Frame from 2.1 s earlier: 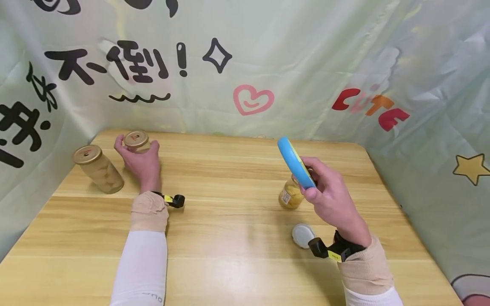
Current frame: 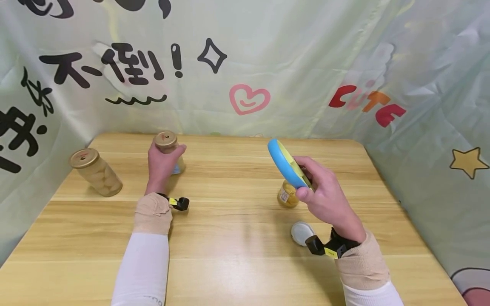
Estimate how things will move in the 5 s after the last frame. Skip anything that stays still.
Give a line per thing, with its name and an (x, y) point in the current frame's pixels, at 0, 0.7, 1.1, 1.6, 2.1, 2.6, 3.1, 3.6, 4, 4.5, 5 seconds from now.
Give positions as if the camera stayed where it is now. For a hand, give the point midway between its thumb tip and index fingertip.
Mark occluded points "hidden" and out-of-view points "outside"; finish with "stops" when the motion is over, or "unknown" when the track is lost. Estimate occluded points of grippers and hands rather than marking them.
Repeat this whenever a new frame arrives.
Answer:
slim glass jar with blue label: (170, 154) (186, 156) (195, 158) (211, 161) (224, 166) (235, 170) (241, 174) (244, 177) (247, 179) (250, 182) (250, 183)
small gold jar lid: (165, 139) (182, 140) (192, 143) (209, 147) (223, 151) (234, 156) (241, 159) (245, 163) (248, 165) (251, 168) (251, 169)
left hand: (179, 140) (198, 144) (207, 147) (225, 153) (238, 158) (249, 164) (257, 170) (261, 174) (264, 179) (266, 180) (268, 182)

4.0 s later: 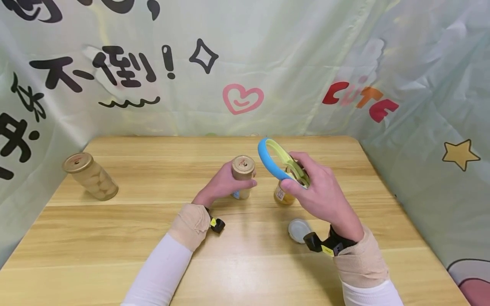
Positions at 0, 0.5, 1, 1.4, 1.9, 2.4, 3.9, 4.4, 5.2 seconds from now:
blue and yellow jar opener: (289, 170) (286, 168) (281, 169) (275, 175) (272, 178) (270, 179) (265, 178) stops
right hand: (284, 168) (282, 170) (279, 170) (272, 175) (270, 177) (268, 178) (262, 179) (263, 182) (263, 184)

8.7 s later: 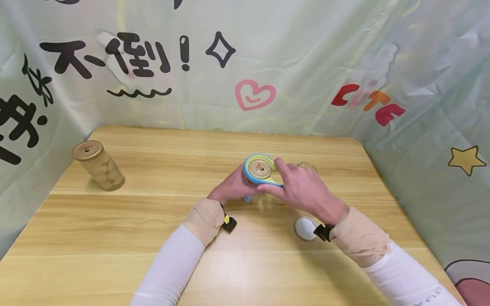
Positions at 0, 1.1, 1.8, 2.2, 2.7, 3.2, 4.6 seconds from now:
blue and yellow jar opener: (279, 175) (278, 180) (280, 180) (280, 178) (281, 175) (284, 174) (290, 230)
small gold jar lid: (260, 169) (258, 176) (259, 176) (260, 176) (261, 174) (263, 173) (270, 227)
left hand: (273, 177) (271, 190) (271, 191) (272, 189) (274, 185) (276, 181) (275, 178)
right hand: (274, 183) (273, 186) (275, 185) (273, 184) (277, 180) (278, 181) (286, 236)

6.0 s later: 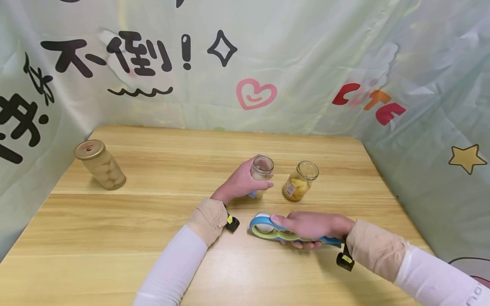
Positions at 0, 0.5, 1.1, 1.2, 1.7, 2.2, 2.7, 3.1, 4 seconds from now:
blue and yellow jar opener: (289, 232) (289, 233) (283, 234) (283, 235) (278, 227) (271, 210) (274, 188) (268, 170) (273, 159)
small gold jar lid: (265, 225) (269, 213) stops
right hand: (284, 233) (284, 235) (275, 235) (274, 234) (279, 230) (275, 215) (277, 196) (269, 179) (272, 161)

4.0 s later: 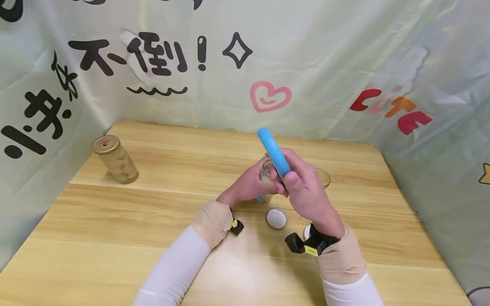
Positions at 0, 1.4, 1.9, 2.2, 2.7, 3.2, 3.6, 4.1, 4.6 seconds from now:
blue and yellow jar opener: (281, 166) (294, 160) (285, 163) (280, 164) (276, 165) (276, 165) (277, 164) (277, 162) (280, 161)
large gold-lidded jar of pale fruit: (116, 160) (116, 160) (116, 160) (116, 160) (116, 160) (116, 157) (121, 156) (136, 155) (146, 154)
left hand: (288, 179) (199, 112) (131, 117) (116, 120) (106, 129) (113, 135) (122, 136) (141, 135) (154, 135)
right hand: (280, 168) (293, 163) (285, 167) (281, 168) (276, 167) (277, 169) (278, 167) stops

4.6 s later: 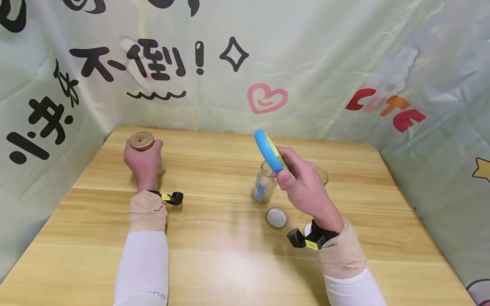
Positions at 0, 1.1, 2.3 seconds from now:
blue and yellow jar opener: (276, 160) (273, 160) (269, 166)
large gold-lidded jar of pale fruit: (146, 156) (180, 156) (215, 169)
left hand: (155, 138) (193, 147) (230, 171)
right hand: (277, 164) (275, 164) (267, 170)

